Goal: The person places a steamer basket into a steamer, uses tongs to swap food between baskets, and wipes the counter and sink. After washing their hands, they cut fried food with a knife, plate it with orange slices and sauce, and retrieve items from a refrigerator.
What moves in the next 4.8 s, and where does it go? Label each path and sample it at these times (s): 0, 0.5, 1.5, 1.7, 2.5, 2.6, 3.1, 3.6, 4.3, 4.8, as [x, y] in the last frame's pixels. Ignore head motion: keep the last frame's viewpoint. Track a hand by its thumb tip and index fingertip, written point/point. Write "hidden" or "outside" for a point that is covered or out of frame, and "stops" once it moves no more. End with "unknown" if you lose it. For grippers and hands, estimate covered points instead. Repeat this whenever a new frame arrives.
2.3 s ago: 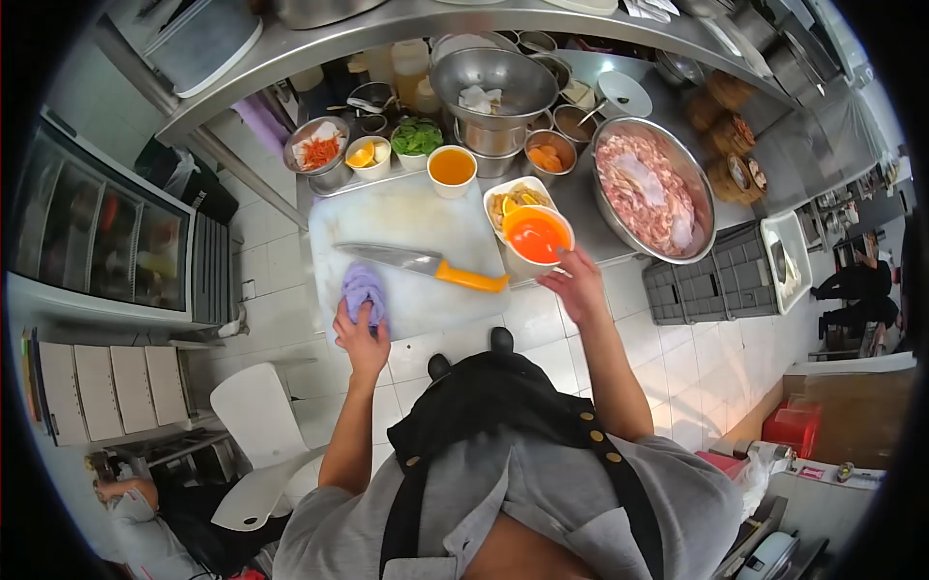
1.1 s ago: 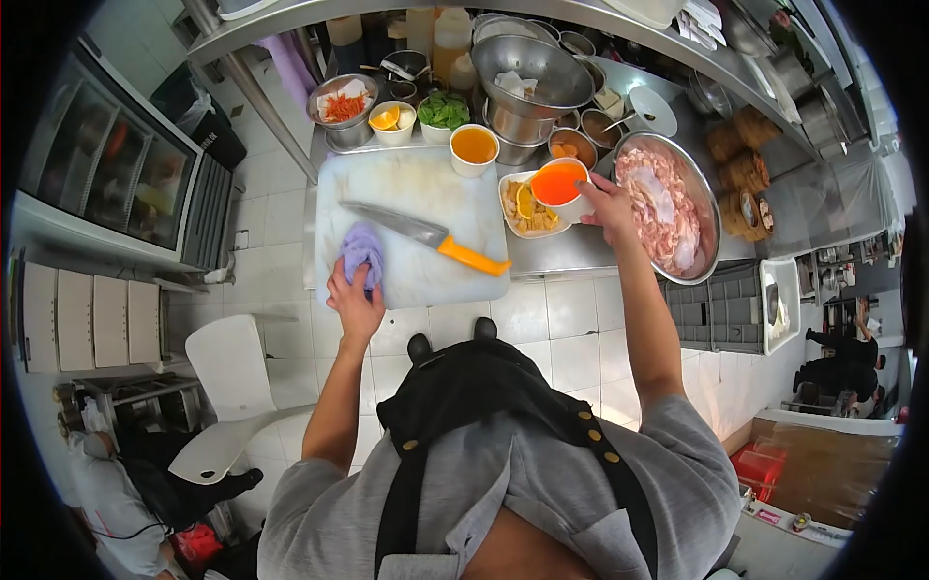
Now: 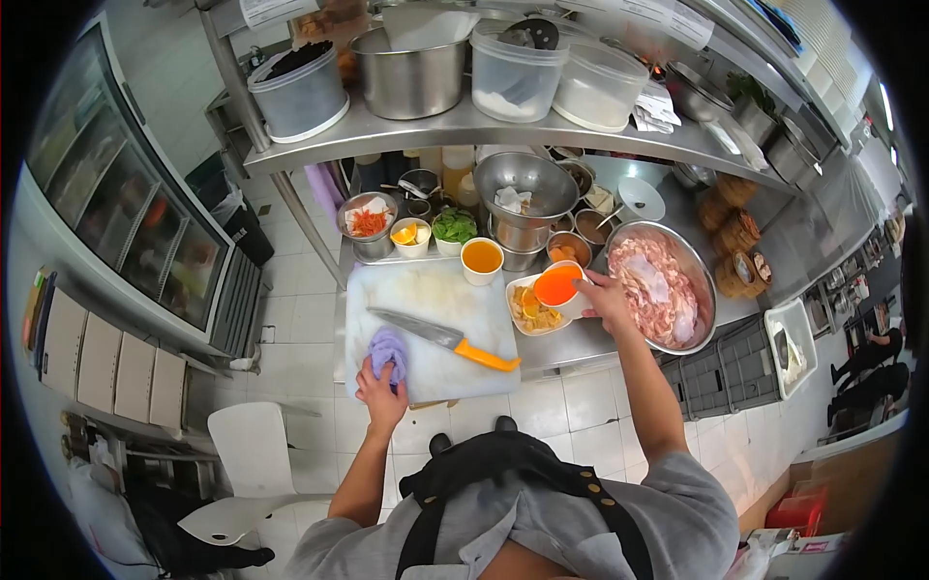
white cup of bright orange sauce: [560, 287] [582, 294] [581, 277] [583, 288] [593, 270] [594, 271] [589, 271] [571, 289] [571, 293] [564, 284]
crumpled purple cloth: [388, 354] [388, 354] [388, 355] [389, 352] [594, 327] [604, 322] [593, 322] stops
square white bowl of fried food and orange slices: [536, 306] [536, 306] [536, 306] [536, 306] [536, 306] [536, 306] [536, 306] [533, 303] [536, 307] [519, 325]
left hand: [399, 381]/[391, 360] [400, 380]/[393, 359] [400, 381]/[390, 360] [400, 378]/[394, 361] [601, 327]/[588, 309] [605, 324]/[586, 299] [548, 347]/[546, 344] [529, 319]/[532, 319] [523, 322]/[526, 326] [497, 344]/[500, 343]
right hand: [577, 279]/[585, 270] [598, 285]/[608, 276] [590, 269]/[601, 260] [597, 280]/[606, 271] [613, 262]/[612, 256] [615, 263]/[614, 256] [609, 264]/[606, 253] [584, 277]/[583, 264] [585, 286]/[586, 268] [577, 275]/[579, 256]

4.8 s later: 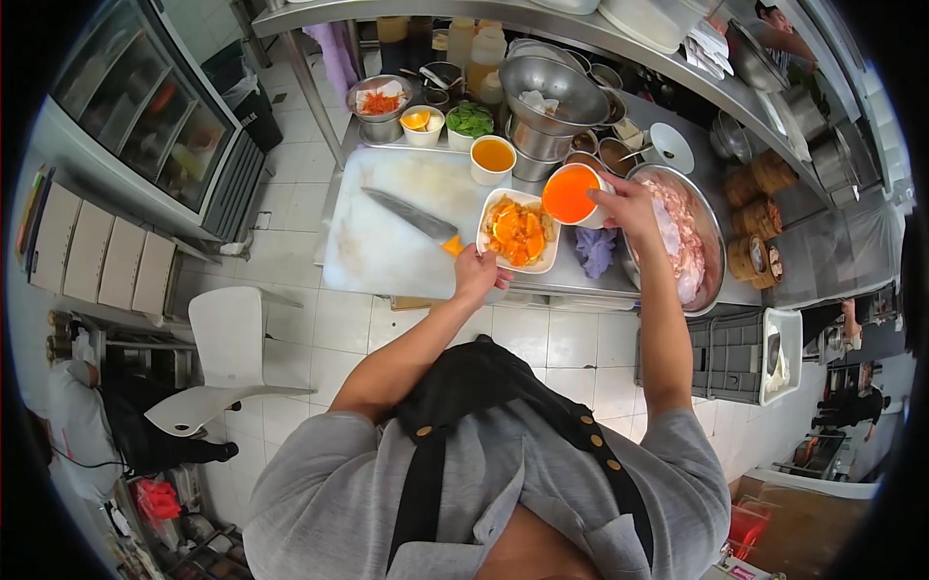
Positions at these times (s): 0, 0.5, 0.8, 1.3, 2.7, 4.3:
white cup of bright orange sauce: [575, 196] [536, 207] [525, 203] [526, 206] [539, 220] hidden
square white bowl of fried food and orange slices: [518, 232] [474, 235] [467, 246] [484, 260] [401, 401] outside
left hand: [490, 246]/[494, 247] [446, 251]/[452, 249] [437, 261]/[443, 259] [453, 282]/[459, 275] [405, 438]/[404, 425] outside
right hand: [592, 188]/[598, 171] [555, 198]/[565, 179] [551, 194]/[556, 181] [559, 186]/[543, 188] [560, 212]/[557, 208] [249, 372]/[240, 357]

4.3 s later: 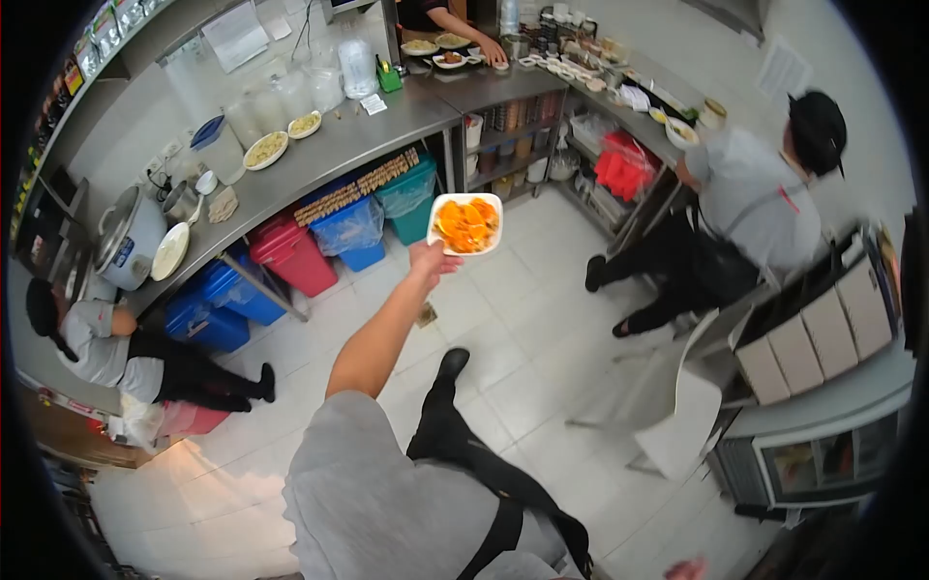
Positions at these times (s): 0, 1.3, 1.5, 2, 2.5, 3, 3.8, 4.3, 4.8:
left hand: [437, 217]/[442, 220] [478, 455]/[489, 458] [483, 435]/[491, 440] unknown
right hand: [667, 542]/[679, 534] [440, 490]/[454, 490] [371, 573]/[399, 568] outside outside outside outside outside [794, 556]/[792, 559]

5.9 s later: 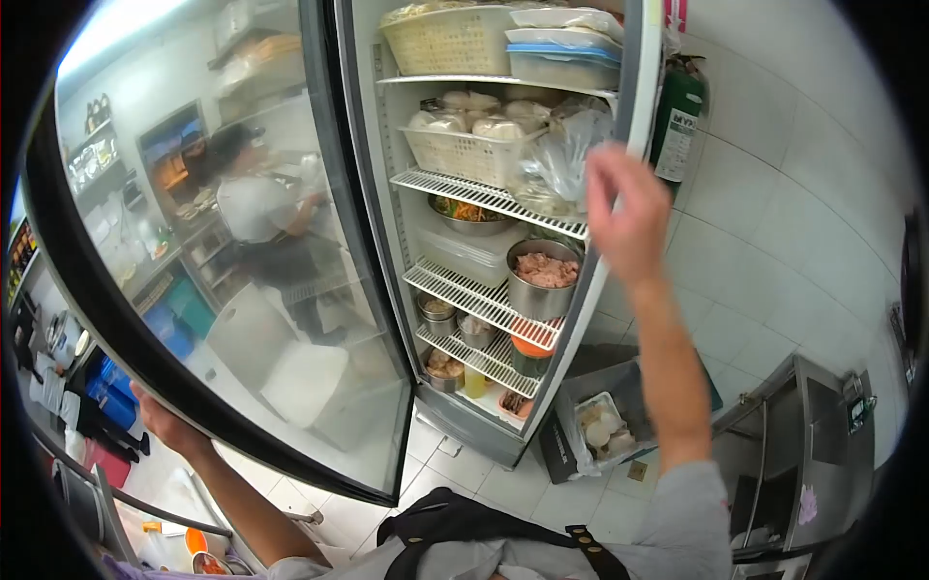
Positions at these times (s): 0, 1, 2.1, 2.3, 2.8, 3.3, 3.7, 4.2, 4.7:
glass refrigerator door: [225, 261] [258, 132] stops
blue container lid: [563, 52] [540, 42] [554, 15] [555, 5] [548, 6] [547, 5] [535, 5] [549, 4] [539, 19]
white wrapped food trays: [566, 28] [566, 28] outside outside outside outside outside hidden hidden
handful of small pale buns: hidden hidden hidden hidden hidden hidden [567, 45] [568, 46] [550, 26]
left hand: [142, 392]/[144, 371] [555, 75]/[544, 47] outside outside stops
right hand: [599, 173]/[598, 161] [587, 47]/[577, 30] [567, 56]/[569, 49] [535, 45]/[542, 50] [531, 58]/[543, 60] [530, 55]/[538, 57] [551, 56]/[551, 51] [545, 55]/[549, 52] [553, 39]/[541, 20]

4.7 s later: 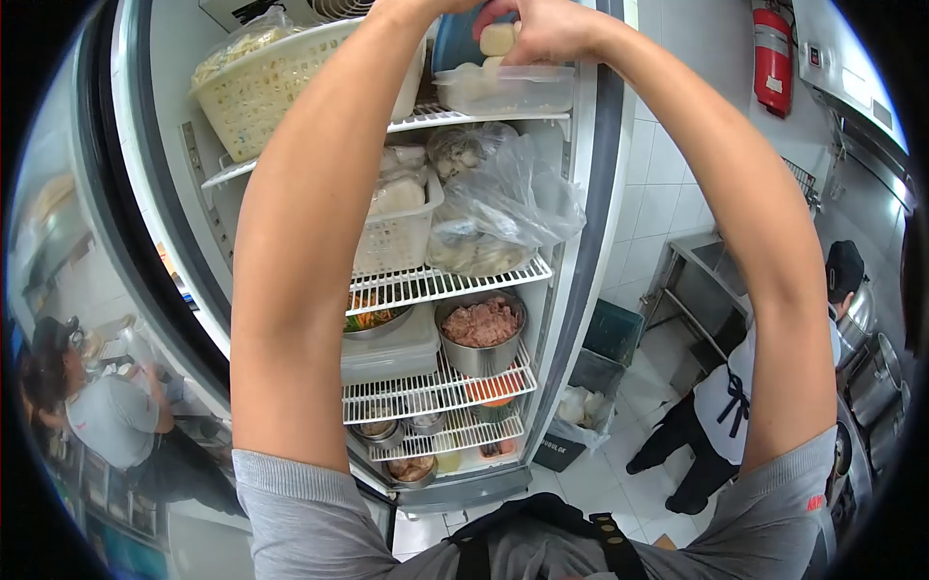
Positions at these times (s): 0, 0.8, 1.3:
handful of small pale buns: [498, 41] [674, 410] hidden
left hand: outside [477, 77]/[487, 49] unknown
right hand: [507, 58]/[479, 33] [670, 411]/[682, 385] unknown

